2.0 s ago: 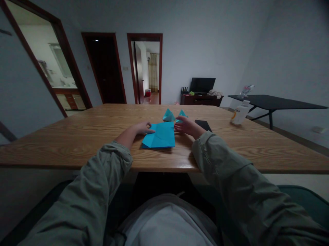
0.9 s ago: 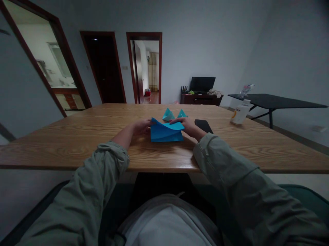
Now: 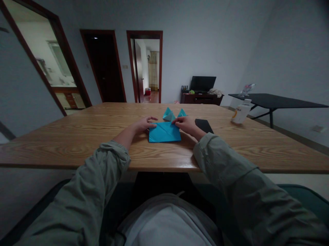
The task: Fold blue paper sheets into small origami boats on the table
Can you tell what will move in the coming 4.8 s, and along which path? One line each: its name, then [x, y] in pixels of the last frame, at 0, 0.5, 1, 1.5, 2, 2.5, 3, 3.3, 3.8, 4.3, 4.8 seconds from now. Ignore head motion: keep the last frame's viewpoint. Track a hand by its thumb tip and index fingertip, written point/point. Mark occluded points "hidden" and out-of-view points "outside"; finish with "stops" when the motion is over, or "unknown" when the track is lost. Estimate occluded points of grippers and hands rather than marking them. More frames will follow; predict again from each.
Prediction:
blue origami paper sheet: [164, 133] [165, 133] [165, 134] [164, 131] [163, 128] [163, 126] [161, 125] [162, 124] [161, 123] [165, 122] [165, 128]
left hand: [157, 125]/[158, 120] [159, 125]/[156, 127] [158, 124]/[155, 127] [158, 124]/[155, 125] [157, 121]/[154, 122] [172, 128]/[169, 114] [169, 116]/[171, 115] [169, 110]/[174, 115] [170, 117]/[170, 111] [159, 109]/[159, 104] [153, 122]/[154, 118]
right hand: [176, 124]/[172, 124] [175, 125]/[171, 126] [175, 125]/[171, 126] [173, 122]/[172, 115] [172, 122]/[172, 114] [169, 116]/[171, 106] [170, 115]/[171, 106] [165, 115]/[164, 108] [168, 115]/[166, 111] [174, 114]/[175, 107] [179, 119]/[180, 112]

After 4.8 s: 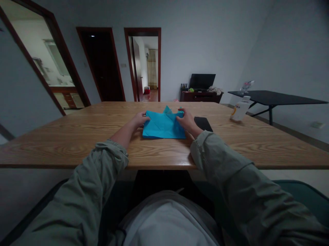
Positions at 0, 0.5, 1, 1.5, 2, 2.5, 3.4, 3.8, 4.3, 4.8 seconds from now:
blue origami paper sheet: [163, 126] [163, 131] [163, 133] stops
left hand: [151, 120]/[152, 116] [156, 129]/[157, 122] [157, 132]/[161, 126] [161, 136]/[164, 130] [161, 134]/[164, 130] [161, 135]/[164, 129] [161, 136]/[163, 130] [162, 135]/[164, 132] [161, 144]/[166, 133] [161, 136]/[164, 133]
right hand: [178, 117]/[178, 110] [172, 126]/[172, 113] [169, 132]/[165, 121] [167, 135]/[162, 129] [168, 131]/[163, 129] [166, 132]/[163, 127] [167, 133]/[163, 127] [166, 134]/[161, 128] [166, 134]/[163, 129] [169, 139]/[164, 129]

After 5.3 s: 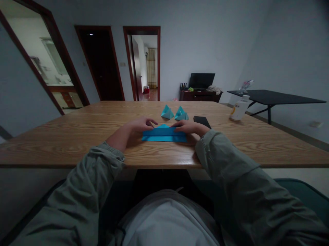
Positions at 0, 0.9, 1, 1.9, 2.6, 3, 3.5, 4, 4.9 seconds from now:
left hand: [153, 131]/[158, 126] [151, 133]/[148, 129] [151, 133]/[147, 129] [151, 133]/[151, 131] stops
right hand: [174, 131]/[170, 129] [171, 135]/[167, 131] [171, 134]/[168, 131] [171, 133]/[168, 130] [169, 133]/[167, 132] [167, 132]/[165, 130] [176, 127]/[177, 127] [176, 133]/[174, 129] [176, 132]/[172, 128]

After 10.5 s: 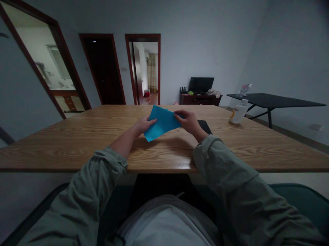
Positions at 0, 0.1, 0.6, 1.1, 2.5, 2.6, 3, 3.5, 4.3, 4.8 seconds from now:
blue origami paper sheet: [161, 122] [161, 122] [163, 125] [163, 135] [164, 133] [164, 134] [164, 133] [162, 131] stops
left hand: [159, 119]/[159, 119] [159, 119]/[159, 120] [154, 125]/[153, 119] [141, 139]/[150, 134] [150, 135]/[146, 131] [151, 135]/[147, 131] [151, 134]/[148, 135] [153, 136]/[149, 136] [151, 134]/[150, 132] [165, 138]/[163, 130]
right hand: [175, 115]/[173, 113] [174, 116]/[172, 114] [174, 121]/[173, 119] [175, 134]/[174, 132] [175, 135]/[172, 133] [174, 135]/[172, 133] [174, 135]/[172, 133] [178, 127]/[177, 124] [177, 131]/[175, 129] [163, 136]/[161, 130]

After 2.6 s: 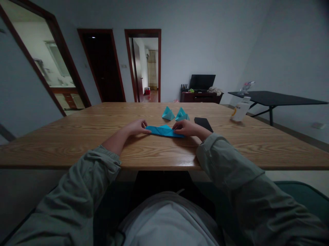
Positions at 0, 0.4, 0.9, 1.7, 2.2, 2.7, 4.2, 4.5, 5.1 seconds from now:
blue origami paper sheet: [164, 131] [165, 131] [163, 129] [163, 130] [162, 129] [161, 129] [164, 122] stops
left hand: [151, 133]/[147, 128] [151, 132]/[148, 132] [153, 134]/[150, 133] [151, 132]/[150, 130] [166, 136]/[163, 127] [161, 134]/[157, 125] [160, 119]/[154, 108] [157, 119]/[158, 115] [157, 118]/[156, 115]
right hand: [175, 132]/[172, 131] [175, 133]/[172, 131] [178, 125]/[177, 122] [177, 129]/[175, 127] [164, 134]/[162, 127] [163, 136]/[162, 127] [172, 116]/[167, 112] [171, 118]/[167, 113] [172, 121]/[165, 114]

